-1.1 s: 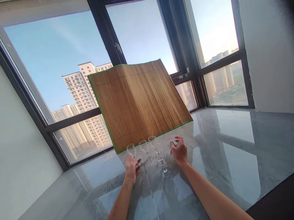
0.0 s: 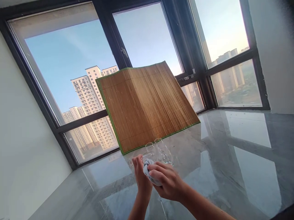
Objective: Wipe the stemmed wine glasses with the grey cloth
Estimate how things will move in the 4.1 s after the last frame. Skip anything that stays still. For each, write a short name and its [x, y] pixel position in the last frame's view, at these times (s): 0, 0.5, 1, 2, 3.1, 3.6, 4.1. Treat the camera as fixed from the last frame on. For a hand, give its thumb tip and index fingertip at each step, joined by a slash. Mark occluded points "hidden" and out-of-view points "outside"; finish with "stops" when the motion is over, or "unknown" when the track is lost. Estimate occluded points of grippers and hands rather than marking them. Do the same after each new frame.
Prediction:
grey cloth: [151, 172] [158, 161] [157, 163] [174, 146] [180, 147] stops
clear stemmed wine glass: [143, 163] [141, 162] [146, 162] [136, 158] [152, 159] [152, 161] [142, 160]
left hand: [146, 163]/[144, 158] [138, 161]/[139, 159] [146, 162]/[145, 160] [145, 163]/[143, 161] [159, 165]/[156, 162] [156, 167]/[154, 166] [146, 165]/[146, 166]
right hand: [153, 178]/[148, 176] [157, 164]/[157, 157] [156, 160]/[157, 147] [172, 145]/[176, 141] [179, 145]/[179, 142] stops

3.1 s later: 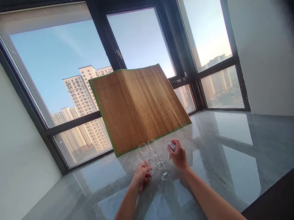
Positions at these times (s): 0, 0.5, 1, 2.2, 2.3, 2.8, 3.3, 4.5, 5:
clear stemmed wine glass: [144, 151] [144, 151] [144, 151] [145, 153] [145, 153] [127, 170] [126, 170] [123, 171] [123, 171]
clear stemmed wine glass: [144, 160] [145, 162] [135, 161] [124, 162] stops
left hand: [151, 166]/[149, 162] [149, 167]/[148, 166] [139, 166]/[139, 167] [155, 167]/[153, 160] [156, 167]/[154, 161] [137, 191]/[137, 180] [132, 198]/[132, 185] [167, 176]/[163, 164] [163, 174]/[164, 167]

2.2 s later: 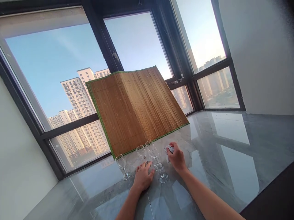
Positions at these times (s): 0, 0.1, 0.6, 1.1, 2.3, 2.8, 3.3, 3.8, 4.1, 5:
grey cloth: [170, 149] [170, 149] [169, 150] [170, 149] [169, 150] [169, 150] [169, 151] [165, 155] [159, 164] [154, 171]
clear stemmed wine glass: [142, 155] [142, 155] [124, 173] [123, 173] [120, 175] stops
clear stemmed wine glass: [152, 152] [152, 152] [152, 152] [152, 152] [152, 152] [152, 152] [152, 152] [152, 152] [151, 152] [147, 157]
clear stemmed wine glass: [158, 166] [158, 166] [158, 166] [158, 166] [159, 165] [155, 164] [142, 161] [134, 160] [132, 159] [131, 160]
left hand: [153, 169]/[151, 162] [153, 169]/[152, 163] [134, 194]/[135, 183] [129, 202]/[130, 188] [165, 178]/[161, 165] [161, 176]/[161, 169] [149, 176]/[149, 168] [141, 174]/[142, 170] [138, 173]/[139, 170] [136, 171]/[138, 171]
right hand: [168, 147]/[169, 145] [168, 147]/[169, 145] [168, 148]/[169, 146] [168, 148]/[169, 146] [168, 148]/[168, 146] [168, 149]/[168, 147] [168, 149]/[168, 147] [164, 154]/[163, 149] [158, 162]/[154, 158] [154, 171]/[149, 168]

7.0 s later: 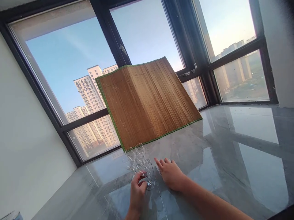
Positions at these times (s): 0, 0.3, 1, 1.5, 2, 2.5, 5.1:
grey cloth: hidden hidden [164, 151] [160, 152] [168, 145] [168, 148] [164, 163]
clear stemmed wine glass: [147, 173] [148, 172] [155, 151] [150, 150] [163, 155] [161, 156] [161, 151]
left hand: [146, 181]/[147, 174] [149, 176]/[149, 176] [157, 157]/[158, 155] [151, 157]/[152, 156] [158, 164]/[159, 158] [157, 163]/[157, 157] unknown
right hand: [161, 173]/[154, 159] [167, 175]/[153, 157] [164, 154]/[163, 141] [163, 155]/[160, 143] [172, 149]/[167, 139] [173, 153]/[167, 144] [162, 155]/[160, 149]

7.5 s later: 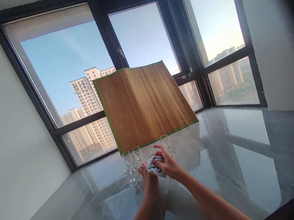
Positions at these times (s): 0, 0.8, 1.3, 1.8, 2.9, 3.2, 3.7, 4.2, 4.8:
grey cloth: [157, 165] [157, 162] [157, 161] [156, 161] [160, 162] [164, 151] [161, 166] [160, 170] [167, 156]
clear stemmed wine glass: [151, 164] [149, 163] [150, 162] [149, 160] [150, 165] [149, 161] [152, 165] [154, 164] [163, 151]
left hand: [153, 168]/[151, 166] [146, 169]/[147, 164] [147, 166]/[149, 163] [151, 163]/[149, 159] [149, 166]/[147, 164] [158, 162]/[157, 163] [160, 173]/[154, 159] [160, 178]/[161, 163] [142, 166]/[140, 161]
right hand: [155, 160]/[153, 148] [157, 164]/[154, 151] [160, 162]/[155, 148] [157, 163]/[156, 150] [162, 161]/[159, 154] [165, 152]/[165, 144] [163, 166]/[157, 157] [162, 176]/[152, 164] [164, 163]/[163, 152]

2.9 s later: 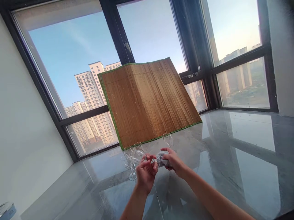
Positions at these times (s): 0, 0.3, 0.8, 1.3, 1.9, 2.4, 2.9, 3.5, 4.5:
grey cloth: [161, 159] [166, 148] [161, 163] [161, 166] [168, 153] [173, 153] [173, 150] [177, 148] [162, 160]
clear stemmed wine glass: [128, 165] [128, 165] [128, 165] [128, 165] [128, 165] [126, 165] [127, 164] [128, 162] [130, 157]
clear stemmed wine glass: [152, 161] [150, 157] [153, 161] [155, 160] [165, 149] [170, 150] [170, 150] [171, 147] [173, 147]
left hand: [151, 162]/[149, 159] [159, 158]/[158, 159] [161, 169]/[155, 156] [161, 174]/[162, 160] [144, 161]/[142, 156] [131, 163]/[121, 162] [132, 164]/[126, 164] [134, 164]/[129, 161] [139, 162]/[134, 158]
right hand: [163, 158]/[161, 151] [167, 149]/[167, 142] [164, 163]/[158, 154] [163, 172]/[153, 160] [165, 160]/[164, 149] [171, 156]/[169, 148] [172, 155]/[170, 149] [175, 152]/[178, 145] [165, 166]/[160, 153]

